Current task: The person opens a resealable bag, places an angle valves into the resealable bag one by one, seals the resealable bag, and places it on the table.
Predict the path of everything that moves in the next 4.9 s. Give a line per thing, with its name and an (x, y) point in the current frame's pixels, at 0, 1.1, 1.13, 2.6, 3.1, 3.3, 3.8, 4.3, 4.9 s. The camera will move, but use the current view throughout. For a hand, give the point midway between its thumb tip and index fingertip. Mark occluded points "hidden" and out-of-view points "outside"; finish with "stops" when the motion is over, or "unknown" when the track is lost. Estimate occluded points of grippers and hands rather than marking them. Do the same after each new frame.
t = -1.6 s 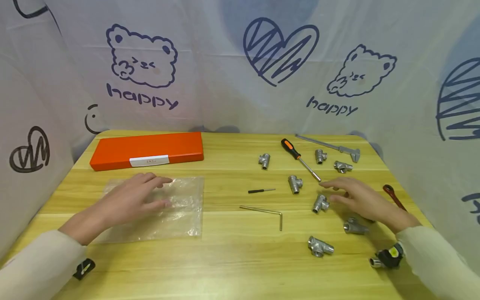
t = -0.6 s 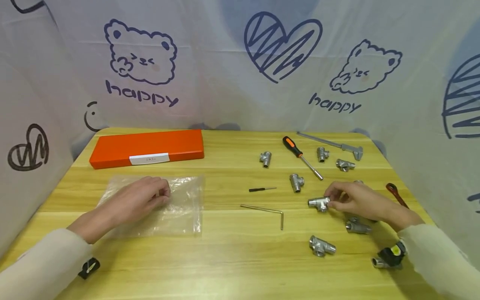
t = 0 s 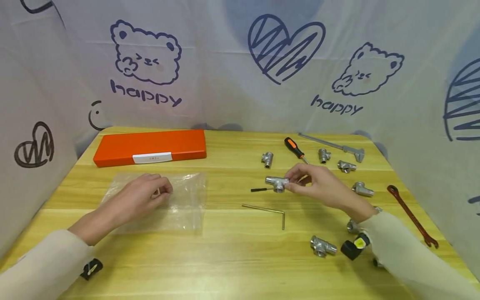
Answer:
silver angle valve: (277, 183) (182, 209) (179, 209) (145, 216) stops
silver angle valve: (267, 159) (267, 159) (267, 159) (267, 162) (258, 166) (243, 173) (200, 199) (168, 207) (166, 206)
right hand: (282, 183) (191, 204) (190, 203) (268, 162) (262, 166) (248, 174) (210, 198) (185, 203) (265, 168)

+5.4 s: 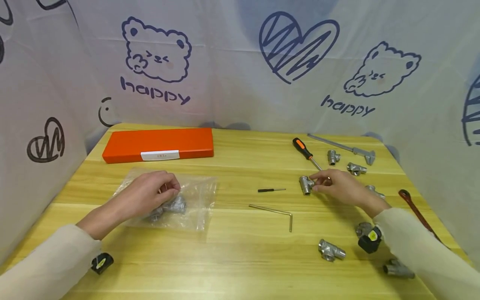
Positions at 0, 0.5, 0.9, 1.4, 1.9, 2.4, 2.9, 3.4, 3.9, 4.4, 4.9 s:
silver angle valve: (307, 184) (305, 184) (281, 177) (225, 193) (195, 202) stops
silver angle valve: (333, 157) (333, 157) (333, 157) (333, 157) (333, 157) (333, 157) (333, 157) (333, 157) (333, 157) (330, 154) (279, 160)
right hand: (305, 181) (304, 181) (282, 175) (229, 190) (201, 198) (208, 190) (293, 149) (331, 148) (332, 154) (328, 153) (279, 162)

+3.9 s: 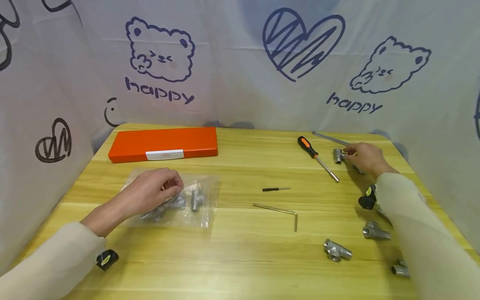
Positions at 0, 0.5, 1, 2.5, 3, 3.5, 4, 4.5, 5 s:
silver angle valve: (339, 156) (336, 152) (284, 159) (181, 198) stops
silver angle valve: (364, 168) (364, 168) (364, 168) (364, 168) (364, 168) (364, 168) (351, 159) (278, 169) (217, 202)
right hand: (338, 153) (334, 152) (284, 161) (298, 161) (365, 161) (363, 167) (350, 161) (282, 169) (224, 198)

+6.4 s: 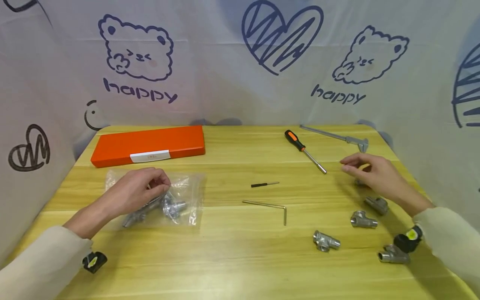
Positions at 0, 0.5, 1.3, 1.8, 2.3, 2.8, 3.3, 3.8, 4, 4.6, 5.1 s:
silver angle valve: (365, 181) (365, 181) (350, 162) (290, 161) (216, 189) (177, 192) stops
silver angle valve: (377, 205) (377, 205) (377, 205) (377, 205) (377, 205) (377, 205) (377, 205) (377, 205) (377, 205) (376, 204) (360, 184)
right hand: (334, 165) (365, 180) (347, 168) (292, 165) (221, 188) (187, 195) (215, 179) (325, 168) (355, 179) (371, 200) (355, 185)

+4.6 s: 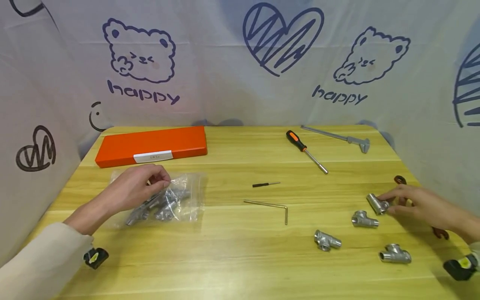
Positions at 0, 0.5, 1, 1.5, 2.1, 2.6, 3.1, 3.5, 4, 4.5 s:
silver angle valve: (377, 204) (361, 184) (295, 169) (221, 190) (173, 200) (174, 208) stops
silver angle valve: (365, 220) (365, 220) (365, 220) (365, 220) (365, 220) (365, 220) (365, 220) (364, 219) (348, 201) (276, 187)
right hand: (372, 201) (356, 186) (294, 171) (225, 189) (177, 204) (226, 189) (332, 191) (362, 215) (349, 201) (280, 187)

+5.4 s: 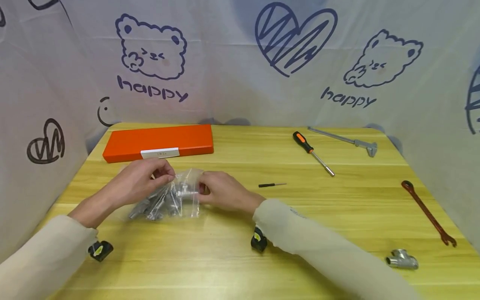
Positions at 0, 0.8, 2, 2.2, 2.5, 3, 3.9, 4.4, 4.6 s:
silver angle valve: hidden hidden (332, 242) (325, 230) (309, 210) (253, 186) (182, 197) hidden hidden
right hand: (196, 193) (234, 188) (333, 236) (327, 226) (311, 206) (258, 185) (184, 203) (215, 197) (261, 193)

